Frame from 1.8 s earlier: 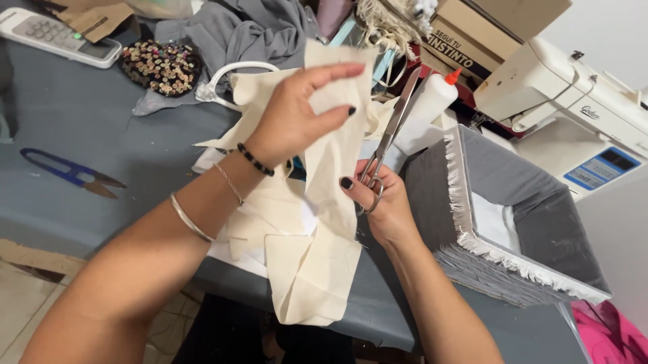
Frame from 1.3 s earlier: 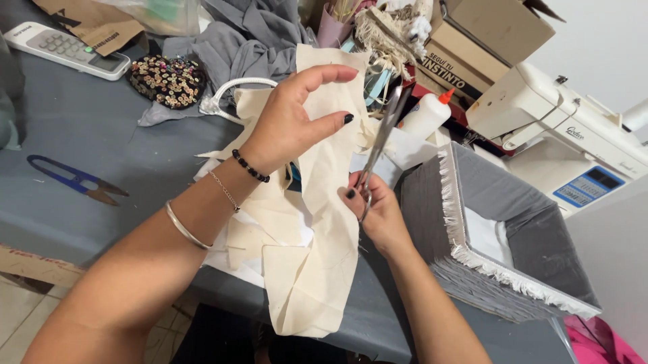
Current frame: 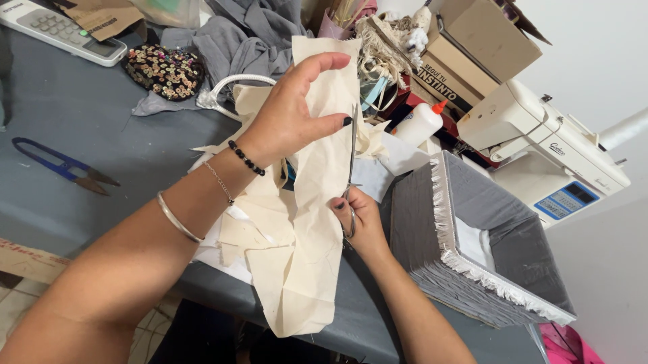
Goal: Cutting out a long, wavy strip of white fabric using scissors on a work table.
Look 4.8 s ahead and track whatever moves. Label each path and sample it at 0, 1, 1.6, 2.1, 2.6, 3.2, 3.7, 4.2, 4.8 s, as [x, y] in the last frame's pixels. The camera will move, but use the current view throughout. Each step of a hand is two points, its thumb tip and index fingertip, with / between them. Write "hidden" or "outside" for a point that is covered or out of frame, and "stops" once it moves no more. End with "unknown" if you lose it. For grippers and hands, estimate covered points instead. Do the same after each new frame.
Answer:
large silver scissors: [350, 172] [358, 168] [362, 165] [368, 166] [377, 164] [384, 164] [380, 185] [519, 336] [499, 336]
long cream fabric strip: [319, 197] [322, 211] [323, 216] [323, 224] [323, 226] [338, 211] [287, 134] [291, 226] [298, 219]
left hand: [342, 117]/[346, 61] [353, 155]/[367, 102] [359, 165]/[378, 106] [360, 173]/[381, 113] [360, 185]/[390, 128] [355, 143]/[368, 82] [132, 40]/outside [218, 178]/[197, 161] [198, 222]/[205, 215]
right hand: [337, 198]/[333, 210] [350, 190]/[343, 207] [352, 185]/[341, 202] [350, 180]/[346, 201] [368, 180]/[351, 192] [382, 188]/[357, 187] [339, 232]/[338, 215] outside/[493, 351] [455, 352]/[462, 354]

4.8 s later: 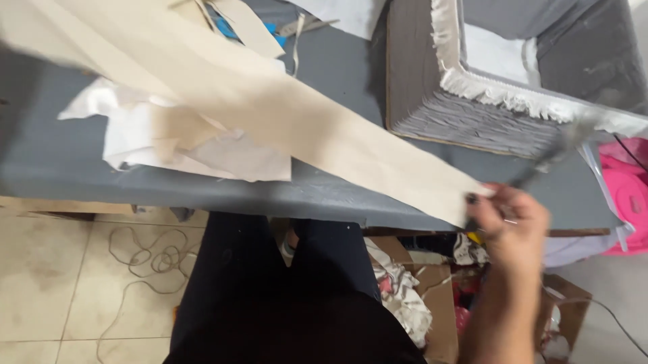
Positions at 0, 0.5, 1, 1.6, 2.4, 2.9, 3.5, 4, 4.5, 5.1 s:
large silver scissors: [532, 172] [481, 197] [501, 194] [385, 228] [368, 224] [370, 223] [377, 224] [374, 227] [373, 231] [374, 243]
long cream fabric strip: [233, 91] [238, 117] [229, 117] [177, 97] [175, 97] [183, 95] [188, 96] [188, 99] stops
left hand: [86, 127]/[95, 116] [359, 259]/[351, 249] [394, 219]/[405, 186] [364, 188]/[350, 129] [357, 190]/[313, 115] [355, 189]/[307, 109] [347, 191]/[311, 108] [352, 192]/[325, 124] [354, 202]/[330, 132] [337, 214]/[331, 134]
right hand: [475, 199]/[484, 200] [428, 216]/[434, 221] [444, 217]/[445, 216] [369, 276]/[362, 257] [363, 271]/[353, 255] [360, 270]/[362, 263] [361, 277]/[368, 273] [361, 280]/[364, 274] [363, 278]/[364, 272] [364, 293]/[370, 288]

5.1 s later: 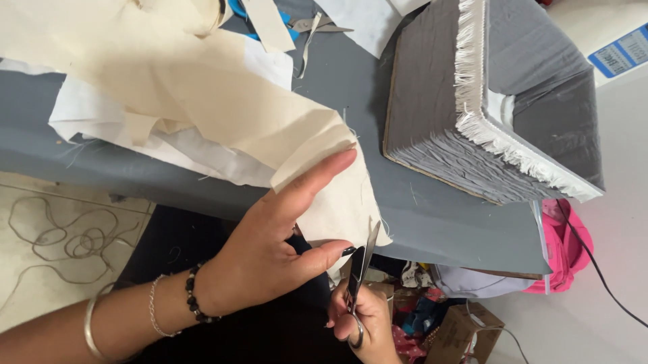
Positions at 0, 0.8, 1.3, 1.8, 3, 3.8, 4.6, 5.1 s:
large silver scissors: [358, 273] [358, 290] [357, 298] [352, 305] [347, 317] [344, 316] [358, 293] [378, 280]
long cream fabric strip: [197, 81] [211, 105] [217, 119] [236, 128] [242, 133] [245, 132] [214, 104] [233, 113]
small petal-shaped fabric cutout: hidden hidden hidden hidden [291, 314] [294, 316] [338, 277] [376, 287]
left hand: [340, 245]/[352, 156] [315, 271]/[382, 202] [309, 284]/[379, 218] [289, 297]/[376, 253] [276, 303]/[372, 285] [272, 311]/[371, 279] [333, 247]/[369, 234] [363, 264]/[372, 249]
right hand: [348, 331]/[344, 319] [362, 350]/[354, 331] [360, 355]/[363, 341] [366, 362]/[369, 347] outside/[367, 351] [338, 362]/[366, 350] [375, 351]/[358, 339] [393, 349]/[359, 332]

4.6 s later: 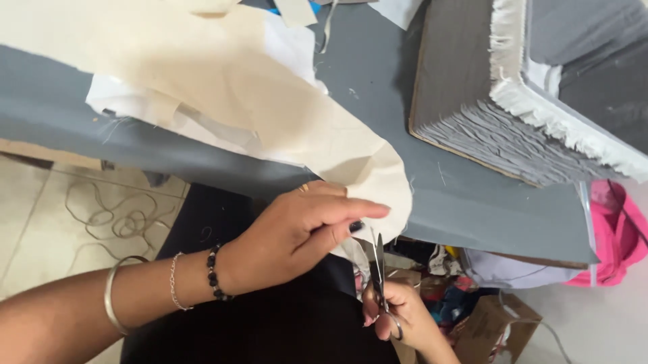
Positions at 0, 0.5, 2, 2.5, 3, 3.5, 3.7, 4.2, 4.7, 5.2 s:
large silver scissors: [378, 273] [397, 259] [400, 241] [401, 236] [400, 242] [402, 246] [400, 251] [396, 281] [453, 286] [438, 262]
long cream fabric strip: [228, 76] [248, 86] [263, 100] [265, 102] [268, 98] [272, 99] [271, 99] [262, 91] [252, 91] [242, 91]
small petal-shaped fabric cutout: [352, 251] [393, 264] [393, 262] [398, 261] [402, 262] [405, 264] [402, 269] [394, 271] [387, 273] [372, 260]
left hand: [347, 221]/[386, 209] [380, 242]/[390, 226] [389, 238]/[389, 211] [392, 234]/[390, 207] [389, 237]/[392, 207] [388, 241]/[392, 202] [384, 249]/[391, 211] [367, 233]/[374, 191] [376, 245]/[385, 184] [343, 250]/[383, 222]
right hand: [393, 330]/[377, 318] [410, 327]/[378, 310] [388, 299]/[356, 301] [385, 297]/[356, 304] [368, 290]/[366, 309] [377, 300]/[367, 312] [391, 313]/[367, 307] [404, 330]/[381, 314] [397, 272]/[425, 238] [385, 270]/[387, 260]

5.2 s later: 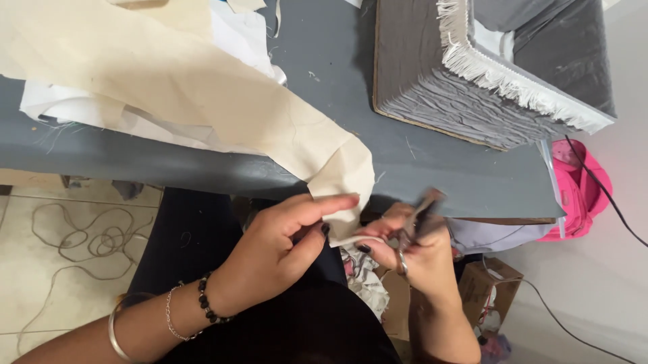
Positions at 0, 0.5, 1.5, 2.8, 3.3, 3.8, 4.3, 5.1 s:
large silver scissors: [413, 231] [383, 202] [384, 261] [372, 232] [367, 237] [362, 250] [358, 263] [352, 265]
long cream fabric strip: [192, 81] [189, 82] [207, 83] [219, 83] [216, 85] [184, 73] [178, 77] [185, 91]
small petal-shaped fabric cutout: [349, 238] [341, 216] [342, 184] [357, 195] [351, 199] [337, 215] [314, 216] [311, 252]
left hand: [319, 231]/[354, 199] [328, 231]/[348, 194] [342, 199]/[342, 161] [350, 212]/[357, 175] [343, 215]/[352, 173] [329, 228]/[349, 189] [307, 233]/[328, 227] [294, 255]/[322, 246]
right hand: [363, 246]/[365, 237] [346, 224]/[359, 235] [401, 310]/[359, 285] [375, 273]/[353, 273] [362, 274]/[357, 284] [360, 288]/[362, 299] [353, 298]/[365, 307] [347, 311]/[363, 298]

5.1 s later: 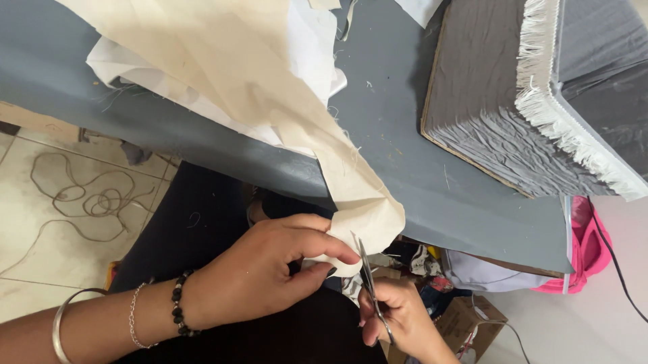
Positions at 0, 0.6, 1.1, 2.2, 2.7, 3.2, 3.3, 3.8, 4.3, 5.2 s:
large silver scissors: [369, 283] [372, 286] [372, 285] [370, 287] [414, 285] [435, 291] [439, 286] [427, 284] [422, 276] [407, 282]
long cream fabric strip: [253, 76] [259, 88] [258, 87] [248, 85] [247, 81] [257, 86] [257, 94] [258, 85] [262, 86] [259, 99]
small petal-shaped fabric cutout: [342, 265] [328, 276] [325, 279] [337, 270] [357, 282] [370, 294] [373, 287] [369, 284] [362, 288] [357, 310]
left hand: [324, 264]/[356, 261] [308, 274]/[341, 271] [308, 282]/[344, 274] [325, 273]/[319, 249] [345, 269]/[331, 251] [358, 251]/[370, 236] [353, 253]/[352, 255] [349, 245]/[347, 253] [345, 253]/[346, 243] [352, 279]/[363, 261]
right hand: [359, 330]/[372, 318] [360, 331]/[390, 317] [374, 335]/[400, 313] [370, 334]/[398, 316] [372, 311]/[372, 281] [386, 303]/[388, 313] [388, 294]/[390, 310] [387, 291]/[387, 298] [384, 282]/[390, 302] [378, 301]/[359, 274]

